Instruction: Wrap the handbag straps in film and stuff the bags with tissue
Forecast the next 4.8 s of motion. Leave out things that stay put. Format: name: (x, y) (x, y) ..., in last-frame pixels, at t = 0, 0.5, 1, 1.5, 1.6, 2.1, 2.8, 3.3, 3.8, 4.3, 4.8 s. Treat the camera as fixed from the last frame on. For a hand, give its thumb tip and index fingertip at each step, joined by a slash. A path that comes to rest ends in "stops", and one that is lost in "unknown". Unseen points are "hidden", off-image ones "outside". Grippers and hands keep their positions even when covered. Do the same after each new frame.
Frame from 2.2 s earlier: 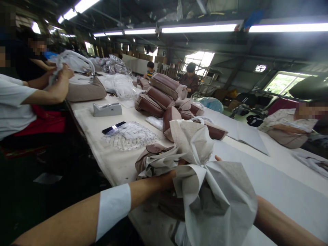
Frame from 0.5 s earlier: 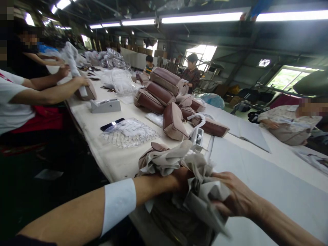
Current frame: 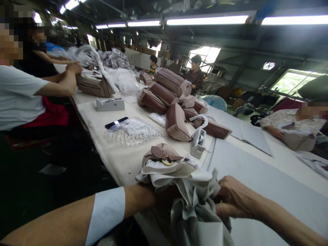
taupe corduroy handbag: hidden hidden (172, 196) (179, 194) (180, 195) (183, 187) (184, 194) (184, 193) (188, 199) (188, 199) (185, 199)
crumpled tissue paper: (195, 202) (193, 179) (192, 185) (182, 178) (183, 178) (186, 170) (186, 175) (186, 174) (188, 181) stops
right hand: (208, 206)/(214, 206) (194, 205)/(201, 190) (204, 234)/(195, 195) (207, 190)/(211, 200) (210, 189)/(213, 196) (200, 223)/(190, 181) (216, 217)/(217, 191) (207, 223)/(205, 192) (216, 207)/(217, 202) (217, 202)/(219, 205) (219, 207)/(224, 210)

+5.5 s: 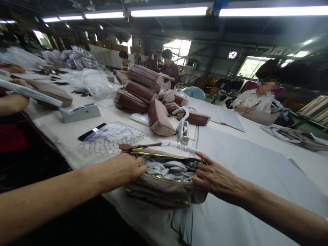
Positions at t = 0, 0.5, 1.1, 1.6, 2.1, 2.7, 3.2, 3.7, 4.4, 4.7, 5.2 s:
taupe corduroy handbag: (167, 183) (160, 191) (159, 193) (160, 193) (157, 195) (156, 194) (156, 195) (152, 197) (159, 194) (154, 191) (156, 189)
crumpled tissue paper: (167, 169) (162, 173) (146, 171) (146, 175) (142, 178) (141, 180) (140, 181) (141, 184) (136, 175) (133, 173) (141, 162)
right hand: (197, 178)/(202, 185) (191, 189)/(197, 189) (205, 172)/(205, 171) (219, 175)/(211, 177) (217, 172)/(207, 173) (204, 178)/(196, 173) (216, 175)/(201, 172) (198, 175)/(197, 179) (209, 183)/(204, 186) (188, 192)/(192, 175) (191, 188)/(189, 184)

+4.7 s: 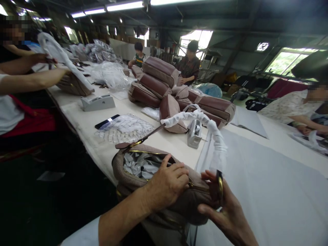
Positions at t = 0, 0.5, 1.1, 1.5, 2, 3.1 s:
taupe corduroy handbag: (161, 188) (163, 186) (164, 190) (163, 188) (168, 190) (180, 170)
crumpled tissue paper: (142, 166) (150, 156) (145, 155) (143, 156) hidden hidden
left hand: (188, 186)/(188, 184) (194, 185)/(187, 183) (179, 177)/(176, 176) (171, 178)/(166, 180) (160, 161)/(159, 161) (125, 173)/(129, 164)
right hand: (199, 197)/(204, 179) (201, 193)/(200, 188) (198, 193)/(196, 187) (195, 190)/(194, 196) (200, 197)/(197, 202) (205, 205)/(196, 190)

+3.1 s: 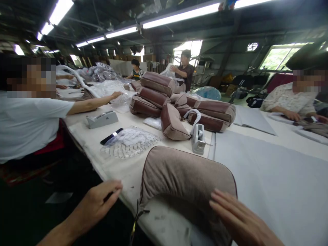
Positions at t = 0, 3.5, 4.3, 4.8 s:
taupe corduroy handbag: (187, 181) (183, 172) (182, 172) (182, 183)
left hand: (131, 189)/(135, 180) (143, 140)/(141, 138) unknown
right hand: (217, 218)/(206, 202) (191, 164)/(195, 159) stops

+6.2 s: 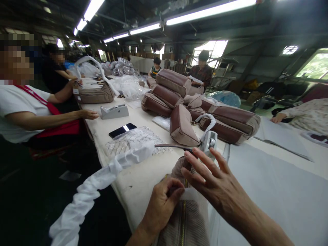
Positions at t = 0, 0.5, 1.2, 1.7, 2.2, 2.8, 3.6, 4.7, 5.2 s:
taupe corduroy handbag: (186, 212) (183, 198) (190, 196) (191, 194) (192, 191) (191, 193) (192, 193) (192, 196) (196, 185)
small translucent film sleeve: (188, 194) (169, 173) (179, 170) (183, 169) (192, 167) (186, 166) (187, 166) (189, 170) (192, 169)
left hand: (183, 187)/(183, 191) (163, 168)/(164, 175) (174, 168)/(175, 177) (178, 169)/(181, 171) (191, 167)/(189, 169) (193, 164)/(192, 166) (187, 165)/(191, 165) (193, 165)/(191, 171) (195, 170)/(190, 177)
right hand: (194, 177)/(183, 172) (197, 162)/(195, 164) (201, 161)/(199, 163) (201, 162)/(198, 164) (216, 160)/(208, 154) (200, 163)/(194, 163) (200, 162)/(192, 161) (201, 169)/(194, 165) (224, 152)/(222, 154)

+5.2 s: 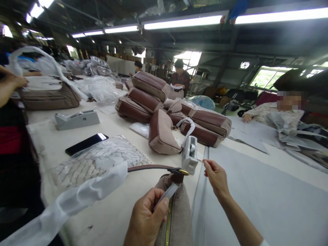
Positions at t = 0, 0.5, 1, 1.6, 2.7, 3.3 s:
taupe corduroy handbag: (174, 215) (176, 212) (175, 219) (172, 240) outside outside
small translucent film sleeve: (169, 193) (170, 192) (170, 194) (177, 191) (177, 196) (179, 198)
piece of clear tape: (200, 161) (195, 159) (190, 167) (178, 191) (183, 198) hidden
left hand: (171, 196)/(167, 205) (171, 195)/(167, 202) (169, 196)/(169, 202) (172, 197)/(176, 197) (174, 199)/(179, 204) (179, 200)/(177, 210)
right hand: (203, 162)/(202, 163) (196, 156)/(197, 159) (195, 173)/(196, 176) (173, 192)/(185, 199) (182, 204)/(185, 203) (180, 201)/(180, 201)

